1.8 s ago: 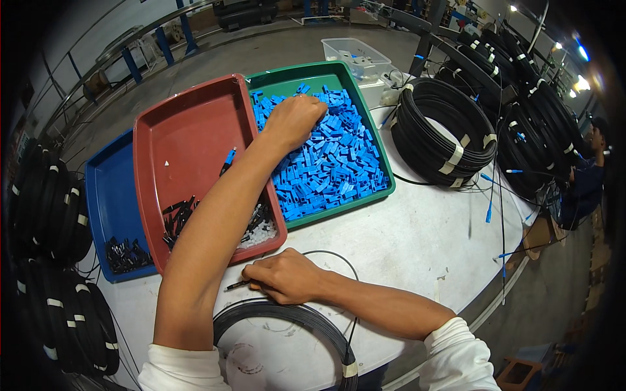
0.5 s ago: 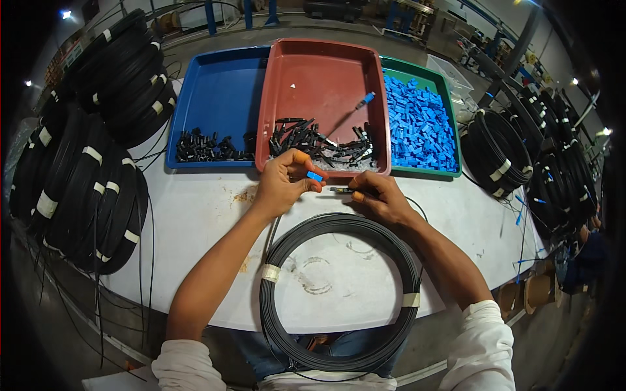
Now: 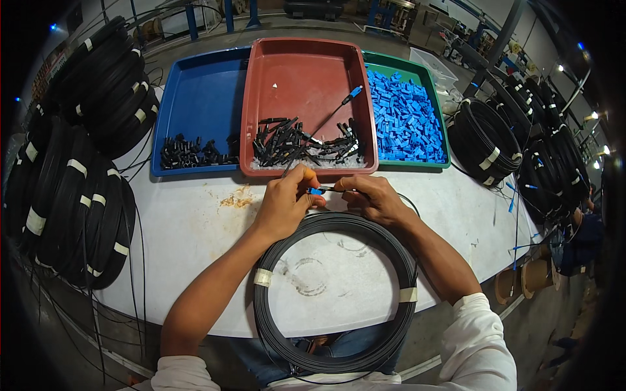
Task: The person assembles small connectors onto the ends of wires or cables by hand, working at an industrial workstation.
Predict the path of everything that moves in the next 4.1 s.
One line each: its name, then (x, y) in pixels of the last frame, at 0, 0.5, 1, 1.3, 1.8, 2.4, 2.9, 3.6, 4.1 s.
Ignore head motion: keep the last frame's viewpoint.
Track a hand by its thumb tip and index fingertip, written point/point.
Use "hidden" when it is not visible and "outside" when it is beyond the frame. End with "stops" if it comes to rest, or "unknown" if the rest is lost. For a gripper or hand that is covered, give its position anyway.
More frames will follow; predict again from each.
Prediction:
blue connector housing: (315, 192) (315, 192) (313, 186) (314, 189) (308, 182) (310, 188) (324, 185) (325, 192) (327, 196)
left hand: (319, 193)/(313, 184) (320, 192)/(312, 184) (316, 187)/(311, 180) (315, 187)/(309, 181) (313, 185)/(302, 174) (318, 194)/(304, 182) (334, 202)/(319, 164) (327, 197)/(323, 185) (330, 203)/(327, 192)
right hand: (354, 200)/(337, 184) (353, 204)/(329, 185) (349, 201)/(332, 185) (355, 202)/(331, 186) (349, 191)/(353, 181) (350, 196)/(351, 186) (349, 189)/(348, 179) (354, 187)/(352, 183) (356, 192)/(354, 189)

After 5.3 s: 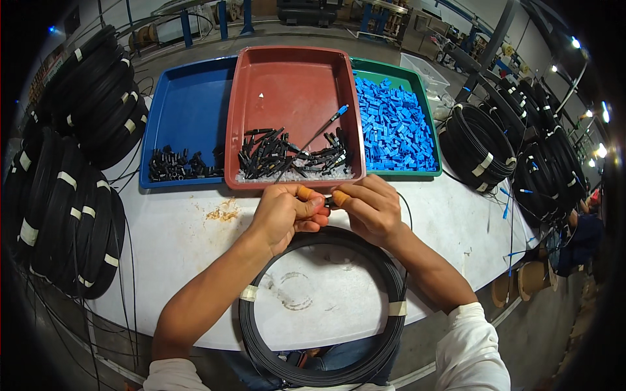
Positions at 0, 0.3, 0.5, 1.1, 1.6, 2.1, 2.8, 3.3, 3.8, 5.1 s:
blue connector housing: (322, 202) (325, 202) (327, 202) hidden hidden hidden hidden hidden hidden (278, 191)
left hand: (317, 198)/(320, 197) (314, 202)/(317, 203) (322, 201)/(323, 201) (324, 203)/(327, 205) (321, 208)/(326, 212) (321, 207)/(325, 206) (320, 206)/(322, 206) (327, 201)/(327, 201) (308, 208)/(321, 206) (279, 157)/(269, 147)
right hand: (339, 200)/(342, 198) (334, 213)/(341, 208) (343, 205)/(347, 201) (343, 211)/(352, 202) (344, 216)/(353, 208) (348, 208)/(350, 209) (347, 208)/(347, 211) (347, 204)/(345, 204) (346, 214)/(351, 211) (355, 201)/(350, 169)

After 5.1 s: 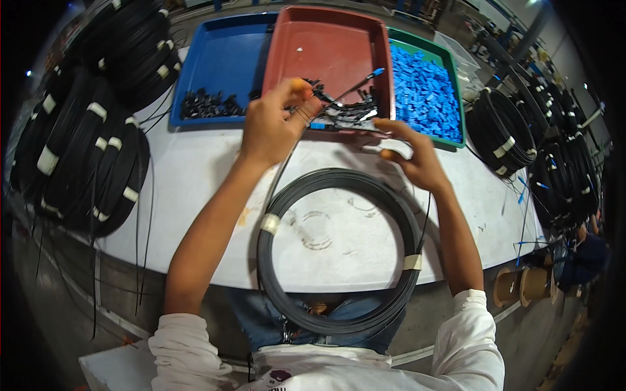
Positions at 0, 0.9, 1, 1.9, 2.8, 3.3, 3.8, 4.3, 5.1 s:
black cable coil with blue connectors: (339, 250) (338, 244) (338, 245) (463, 315) (435, 274) (435, 264) (452, 257) hidden (516, 121)
blue connector housing: (318, 126) (318, 126) (318, 126) hidden (496, 214) (490, 220) (498, 217) hidden hidden
left hand: (316, 99)/(305, 92) (205, 281)/(207, 269) (206, 282)/(207, 271) (354, 268)/(339, 232) (403, 247)/(397, 195) (383, 266)/(373, 210) (379, 251)/(386, 190) unknown
right hand: (381, 154)/(379, 124) (253, 297)/(254, 245) (256, 296)/(252, 245) (472, 377)/(522, 291) (447, 322)/(459, 312) (445, 282)/(470, 274) (462, 283)/(477, 266) unknown

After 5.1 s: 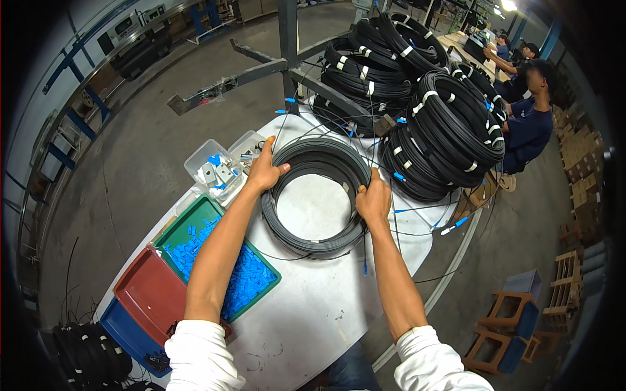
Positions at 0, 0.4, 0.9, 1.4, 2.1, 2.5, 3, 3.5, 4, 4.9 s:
black cable coil with blue connectors: (317, 195) (315, 195) (316, 193) (322, 185) (296, 223) stops
left hand: (284, 167)/(270, 137) (281, 174)/(269, 142) (279, 171)/(270, 141) (295, 166)/(272, 140) outside unknown
right hand: (363, 188)/(374, 169) (361, 189)/(373, 168) (361, 188)/(372, 167) (369, 172)/(381, 147) (235, 349)/(230, 345) (110, 376)/(110, 367) (75, 345)/(74, 317) (85, 353)/(92, 329) outside/(110, 382) (275, 377)/(258, 360)

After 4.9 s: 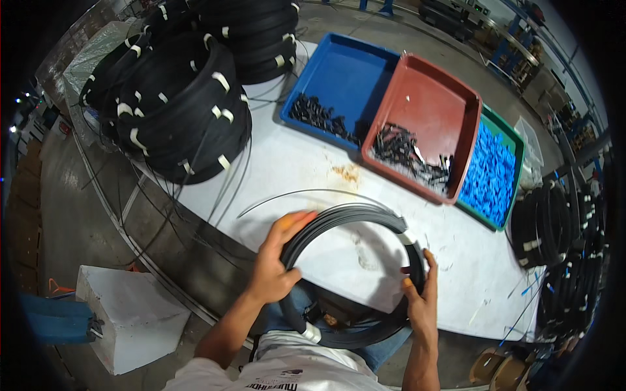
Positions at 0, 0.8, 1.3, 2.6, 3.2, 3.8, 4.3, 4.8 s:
black taped cable coil: (352, 276) (387, 290) (387, 289) (392, 257) (394, 251) (396, 250) (397, 258) (392, 276)
left hand: (297, 269)/(303, 213) (374, 241)/(397, 220) (366, 259)/(374, 235) (311, 123)/(328, 123) (309, 118)/(323, 124) (319, 107)/(324, 104) (340, 117)/(344, 111) (334, 116)/(344, 111)
right hand: (405, 282)/(426, 250) (419, 231)/(419, 216) (386, 212)/(389, 201) (359, 212)/(353, 201) (355, 210)/(352, 200) (353, 209)/(351, 201) (352, 210)/(351, 201) (355, 198)/(353, 190)

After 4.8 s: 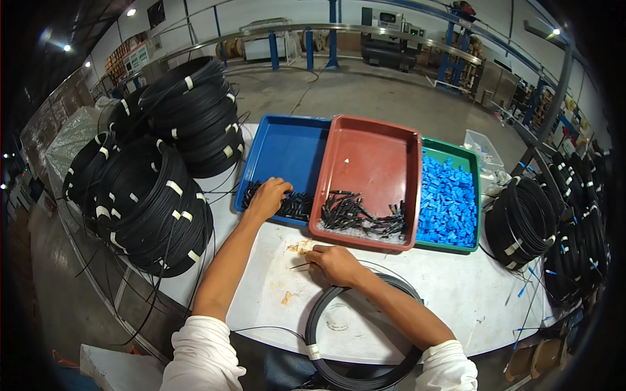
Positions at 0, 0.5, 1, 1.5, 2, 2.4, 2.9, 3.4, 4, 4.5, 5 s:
black taped cable coil: (365, 330) (362, 330) (367, 334) (365, 334) (366, 333) (359, 324) (365, 327) (365, 332) (378, 339) stops
small black connector boot: hidden (281, 218) (290, 248) (294, 250) (273, 199) hidden hidden hidden hidden hidden hidden
small black connector boot: hidden hidden hidden hidden hidden hidden hidden (257, 177) (322, 229) (341, 249) (343, 255)
left hand: (283, 194)/(291, 188) (283, 221)/(285, 216) (301, 248)/(303, 243) (304, 250)/(305, 246) (272, 200)/(274, 194) (260, 172)/(270, 167) (258, 185)/(268, 183) (267, 180)/(265, 178) (319, 226)/(322, 220) (344, 254)/(345, 246) (344, 258)/(346, 251)
right hand: (315, 268)/(312, 261) (314, 258)/(307, 245) (322, 250)/(317, 245) (324, 249)/(320, 247) (328, 264)/(322, 259) (323, 267)/(317, 262) (324, 268)/(317, 263) (321, 265)/(317, 259) (351, 253)/(350, 249) (362, 261)/(365, 256) (362, 261)/(365, 256)

